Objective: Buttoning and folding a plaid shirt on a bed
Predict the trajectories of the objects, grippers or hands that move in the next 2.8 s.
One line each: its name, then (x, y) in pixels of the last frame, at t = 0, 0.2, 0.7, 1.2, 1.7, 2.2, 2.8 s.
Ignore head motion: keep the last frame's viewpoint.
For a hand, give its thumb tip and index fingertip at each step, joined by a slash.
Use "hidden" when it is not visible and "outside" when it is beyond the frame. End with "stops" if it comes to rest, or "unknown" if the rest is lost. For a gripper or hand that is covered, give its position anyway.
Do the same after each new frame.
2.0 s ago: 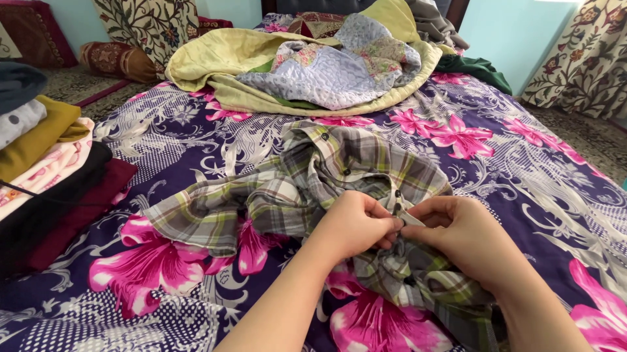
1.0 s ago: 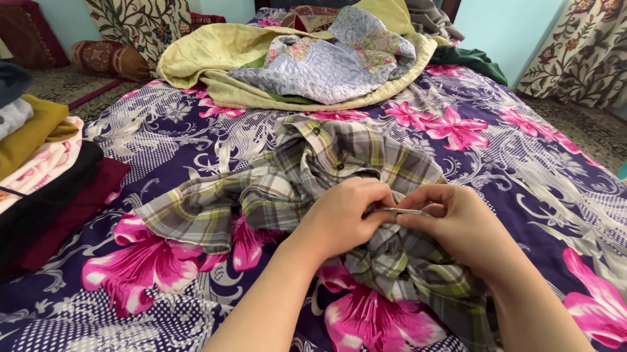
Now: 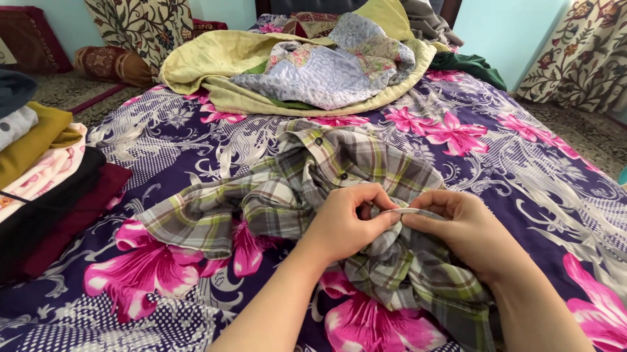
grey and yellow plaid shirt: (338, 186) (330, 186) (326, 192) (377, 203) (374, 202) (367, 201) (382, 177)
left hand: (400, 217)/(394, 221) (392, 207)/(383, 212) (396, 201)/(392, 195) (272, 150)/(256, 152) (285, 192)/(266, 188) (298, 177)/(256, 171) (195, 120)/(195, 133)
right hand: (401, 221)/(407, 219) (397, 208)/(398, 210) (409, 204)/(405, 200) (535, 181)/(533, 176) (516, 211)/(493, 199) (466, 203)/(457, 185) (458, 235)/(499, 204)

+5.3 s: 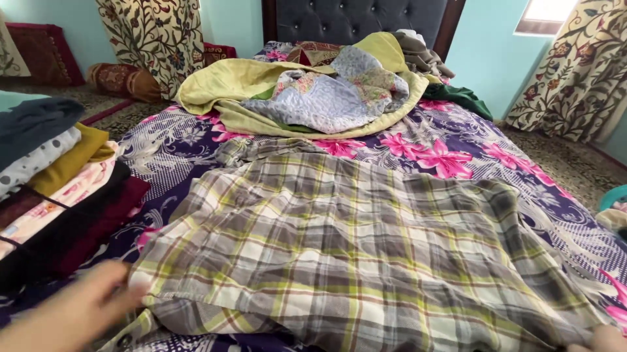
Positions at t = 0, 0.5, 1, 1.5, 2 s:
grey and yellow plaid shirt: (353, 244) (356, 230) (349, 246) (380, 226) (362, 234)
left hand: (153, 283)/(141, 294) (142, 207)/(154, 213) (71, 156)/(92, 158) (381, 237)/(356, 244) (386, 308)/(386, 296)

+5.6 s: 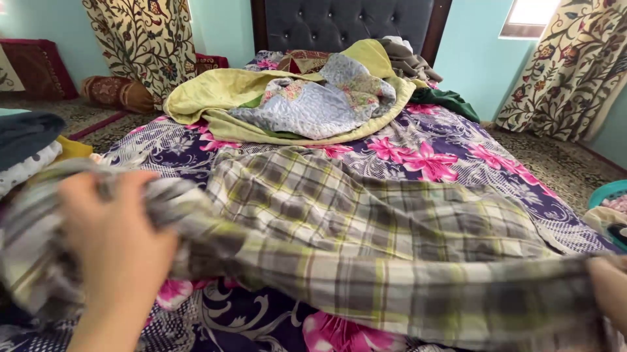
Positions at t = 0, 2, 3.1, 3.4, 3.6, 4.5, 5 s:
grey and yellow plaid shirt: (343, 240) (337, 243) (347, 251) (346, 248) (345, 249) (333, 251) (332, 250)
left hand: (167, 225)/(146, 172) (184, 222)/(164, 243) (326, 243)/(305, 239) (332, 233)/(312, 221) (338, 236)/(322, 215) (279, 222)/(267, 205) (131, 209)/(113, 206)
right hand: (596, 254)/(598, 259) (567, 289)/(589, 291) (541, 246)/(556, 260) (530, 241)/(555, 269) (524, 247)/(561, 278) (444, 264)/(485, 247) (437, 260)/(484, 245)

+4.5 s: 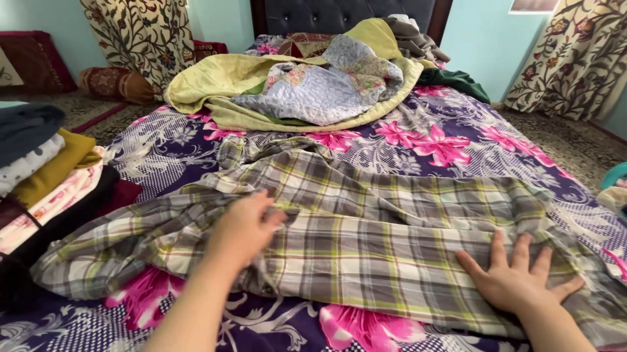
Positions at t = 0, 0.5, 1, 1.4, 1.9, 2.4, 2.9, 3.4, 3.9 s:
grey and yellow plaid shirt: (338, 240) (337, 239) (352, 242) (357, 240) (347, 238) (355, 237) stops
left hand: (282, 211)/(269, 195) (130, 201)/(112, 198) (344, 183)/(354, 195) (329, 222)/(325, 245) (269, 206)/(258, 206) (233, 208)/(240, 209) (232, 222)/(219, 224) (310, 219)/(294, 206) (321, 218)/(298, 197)
right hand: (452, 250)/(493, 232) (445, 246)/(493, 230) (387, 239)/(380, 200) (506, 248)/(499, 238) (434, 287)/(449, 259) (529, 226)/(528, 206) (528, 209)/(561, 205) (455, 249)/(459, 240) (483, 229)/(491, 219)

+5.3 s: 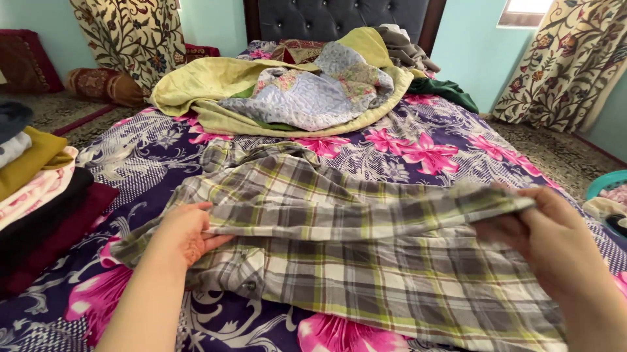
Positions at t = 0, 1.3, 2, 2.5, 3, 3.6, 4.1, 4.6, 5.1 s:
left hand: (210, 234)/(212, 205) (283, 218)/(270, 196) (297, 223)/(281, 215) (351, 305)/(343, 234) (284, 265)/(258, 215) (162, 263)/(160, 251) (301, 243)/(290, 213) (303, 205)/(268, 189) (324, 180)/(323, 169)
right hand: (522, 210)/(515, 204) (507, 246)/(526, 245) (470, 243)/(484, 246) (379, 312)/(378, 243) (403, 330)/(409, 243) (402, 326)/(409, 242) (385, 280)/(398, 225) (426, 228)/(456, 206) (439, 199)/(427, 186)

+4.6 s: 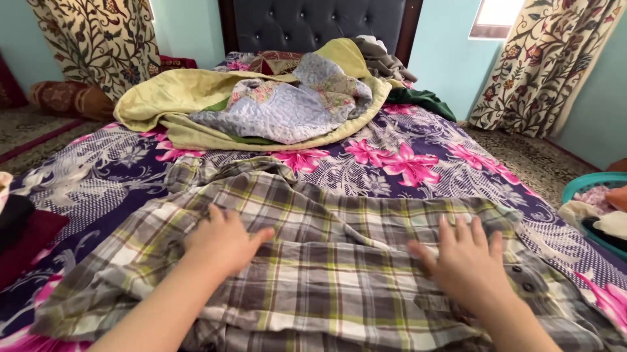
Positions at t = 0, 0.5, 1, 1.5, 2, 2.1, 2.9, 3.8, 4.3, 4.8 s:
grey and yellow plaid shirt: (328, 269) (321, 257) (327, 259) (324, 279) (316, 279) (314, 275) (301, 273) (317, 278) stops
left hand: (274, 227)/(237, 211) (300, 196)/(299, 185) (207, 166)/(214, 165) (170, 221)/(153, 200) (181, 220)/(188, 180) (185, 219)/(190, 182) (69, 174)/outside (300, 231)/(308, 227) (247, 202)/(209, 218) (167, 205)/(168, 213)
right hand: (406, 247)/(436, 221) (419, 213)/(407, 199) (459, 225)/(465, 224) (489, 302)/(491, 295) (472, 258)/(509, 263) (411, 248)/(446, 228) (384, 287)/(398, 240) (354, 248)/(362, 235) unknown

